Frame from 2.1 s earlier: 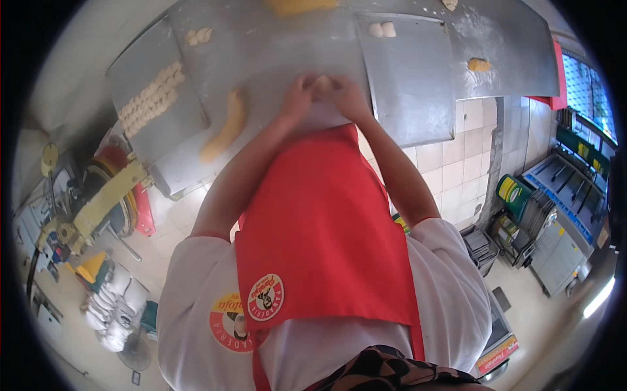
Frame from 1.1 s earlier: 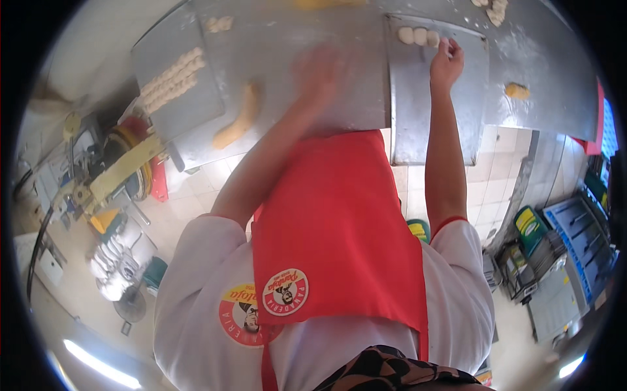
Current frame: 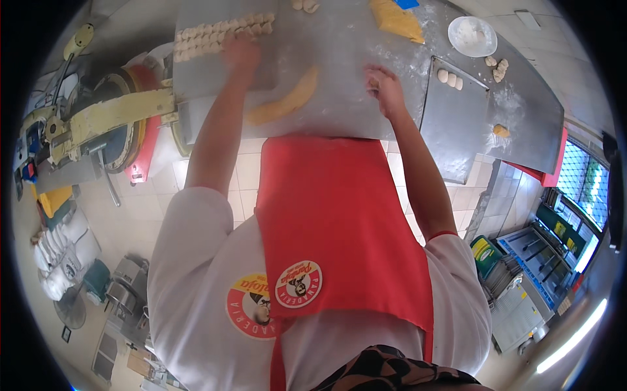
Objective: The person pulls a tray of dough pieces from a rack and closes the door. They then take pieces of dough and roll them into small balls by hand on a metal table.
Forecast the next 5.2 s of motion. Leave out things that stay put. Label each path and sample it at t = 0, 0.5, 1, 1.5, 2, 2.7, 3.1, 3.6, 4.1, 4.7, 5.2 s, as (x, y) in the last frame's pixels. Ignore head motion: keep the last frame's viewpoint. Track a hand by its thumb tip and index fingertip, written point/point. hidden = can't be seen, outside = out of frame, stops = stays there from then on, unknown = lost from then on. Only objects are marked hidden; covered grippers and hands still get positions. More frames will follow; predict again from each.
pale dough ball: (241, 41) (363, 66) (390, 75) (402, 80) (389, 97) (384, 95) (379, 97) (386, 101) (422, 98) (438, 86) (443, 88)
left hand: (261, 41)/(247, 40) (360, 64)/(357, 63) (382, 67)/(381, 68) (392, 78)/(390, 71) (385, 98)/(384, 89) (376, 98)/(378, 94) (374, 100)/(371, 88) (358, 102)/(361, 96) (359, 100)/(359, 99) (336, 88)/(328, 78) (319, 97)/(314, 85)
right hand: (368, 71)/(364, 68) (367, 69)/(367, 66) (390, 77)/(395, 60) (404, 80)/(401, 74) (391, 96)/(391, 90) (385, 97)/(386, 90) (371, 84)/(375, 77) (384, 103)/(386, 94) (413, 96)/(424, 96) (435, 88)/(439, 89) (324, 90)/(326, 82)

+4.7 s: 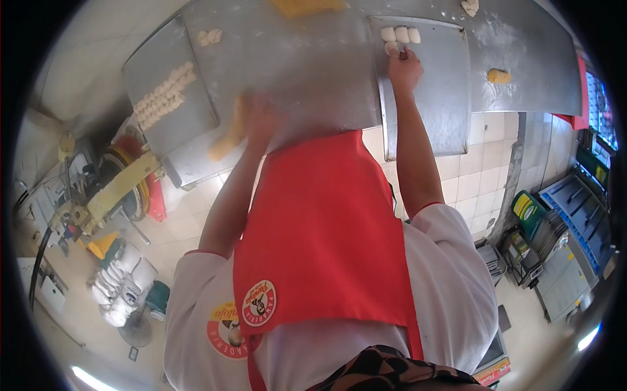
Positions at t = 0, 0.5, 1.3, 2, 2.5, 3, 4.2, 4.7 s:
pale dough ball: hidden hidden (178, 97) (270, 85) (288, 86) (303, 92) (326, 94) (320, 84)
left hand: (273, 99)/(263, 93) (260, 115)/(251, 107) (189, 90)/(182, 91) (260, 83)/(268, 81) (288, 85)/(293, 78) (298, 88)/(299, 83) (325, 96)/(325, 91) (318, 93)/(313, 81)
right hand: (389, 51)/(398, 49) (259, 109)/(262, 98) (274, 85)/(274, 85) (287, 82)/(287, 72) (298, 85)/(299, 70) (305, 84)/(307, 79) (330, 94)/(329, 87) (320, 84)/(326, 78)

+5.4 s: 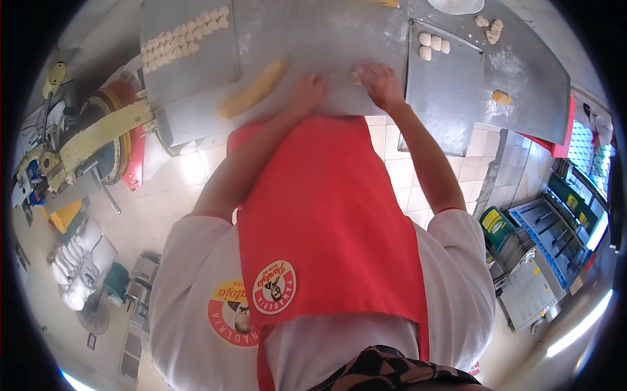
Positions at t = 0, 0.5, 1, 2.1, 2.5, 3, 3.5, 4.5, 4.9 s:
pale dough ball: (359, 75) (411, 74) (424, 67) stops
pale dough ball: hidden hidden hidden hidden (193, 47) (326, 53) (347, 56) (354, 66) (359, 78)
left hand: (321, 81)/(322, 78) (320, 81)/(320, 81) (315, 82)/(313, 82) (270, 69)/(257, 61) (208, 42)/(199, 41) (315, 50)/(319, 52) (337, 47)/(340, 46) (345, 63)/(343, 57) (349, 75)/(348, 70)
right hand: (360, 80)/(358, 68) (400, 71)/(411, 71) (420, 68)/(426, 68) (301, 52)/(299, 49) (328, 64)/(326, 69) (330, 53)/(330, 49) (348, 55)/(351, 39) (356, 62)/(355, 57) (355, 80)/(357, 72)

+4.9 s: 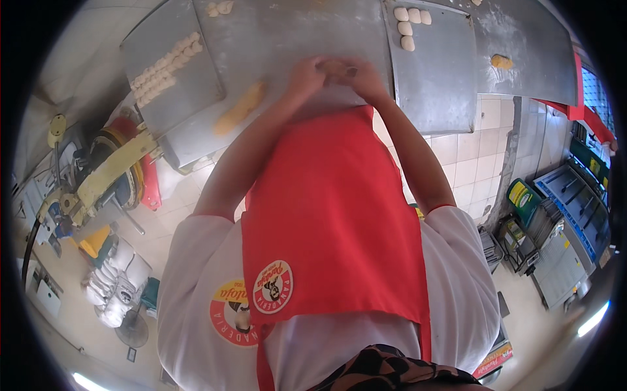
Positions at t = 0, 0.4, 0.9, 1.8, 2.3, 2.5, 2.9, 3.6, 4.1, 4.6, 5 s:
long yellow dough strip: (241, 109) (241, 109) (241, 109) (241, 109) (241, 109) (241, 109) (240, 108) (248, 94) (236, 97) (244, 96) (244, 96)
pale dough ball: (336, 70) (340, 66) (331, 62) (339, 75) (410, 59) stops
pale dough ball: hidden hidden hidden hidden hidden hidden hidden hidden hidden (207, 64) (283, 53)
left hand: (330, 69)/(329, 63) (333, 70)/(332, 62) (329, 67)/(326, 60) (314, 79)/(314, 74) (309, 82)/(308, 81) (305, 82)/(303, 81) (268, 89)/(252, 79) (273, 82)/(263, 73) (253, 67)/(243, 66) (206, 66)/(205, 64) (275, 56)/(279, 54)
right hand: (335, 73)/(336, 64) (342, 69)/(340, 64) (332, 62)/(336, 56) (339, 80)/(341, 67) (402, 60)/(417, 58) (403, 58)/(418, 57) (411, 62)/(419, 61) (286, 73)/(289, 62) (288, 42)/(286, 41) (301, 56)/(300, 56) (286, 54)/(288, 48)

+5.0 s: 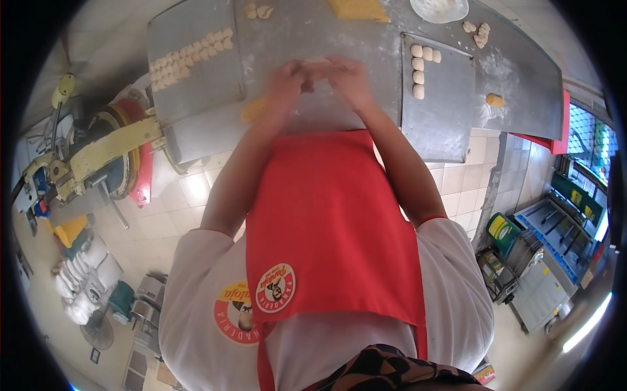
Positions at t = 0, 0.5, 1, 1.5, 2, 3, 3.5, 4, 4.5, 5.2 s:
long yellow dough strip: (257, 109) (257, 109) (257, 109) (257, 109) (257, 109) (257, 109) (257, 109) (257, 109) (267, 96) (264, 106)
pale dough ball: (315, 66) (327, 72) (344, 75) (356, 85) (352, 90) (344, 85) (352, 96) (418, 107) stops
left hand: (308, 68)/(310, 67) (323, 63)/(328, 63) (338, 73)/(338, 67) (351, 81)/(347, 76) (346, 88)/(344, 83) (326, 99)/(324, 92) (322, 99)/(322, 96) (318, 102)/(318, 100) (290, 86)/(271, 74) (288, 98)/(284, 88)
right hand: (320, 68)/(321, 64) (332, 73)/(335, 54) (346, 72)/(346, 66) (360, 83)/(358, 74) (353, 93)/(352, 84) (334, 76)/(339, 58) (351, 103)/(353, 90) (409, 104)/(424, 105) (410, 105)/(420, 103) (289, 96)/(291, 84)

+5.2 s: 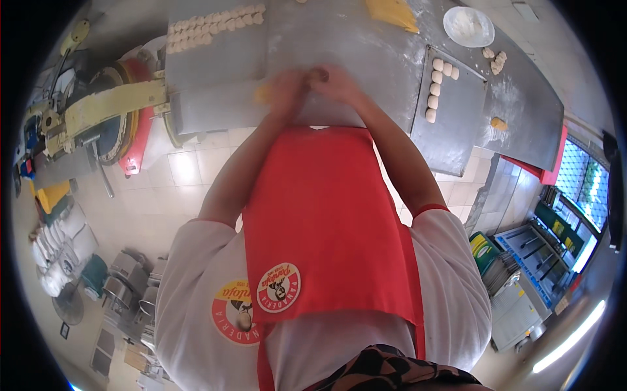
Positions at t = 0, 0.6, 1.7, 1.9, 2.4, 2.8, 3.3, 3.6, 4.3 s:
pale dough ball: hidden (200, 44) (358, 65) (363, 65) (365, 72) (369, 78) (363, 92) (365, 88) (358, 86)
left hand: (308, 85)/(307, 75) (216, 38)/(203, 37) (351, 57)/(358, 56) (364, 65)/(363, 60) (366, 69)/(364, 62) (365, 73)/(365, 69) (356, 90)/(358, 81) (360, 91)/(363, 85) (349, 93)/(346, 84)
right hand: (311, 83)/(313, 72) (370, 57)/(366, 55) (361, 67)/(366, 49) (372, 69)/(372, 57) (372, 68)/(371, 63) (375, 76)/(375, 69) (367, 94)/(367, 87) (370, 90)/(370, 83) (355, 63)/(367, 50)

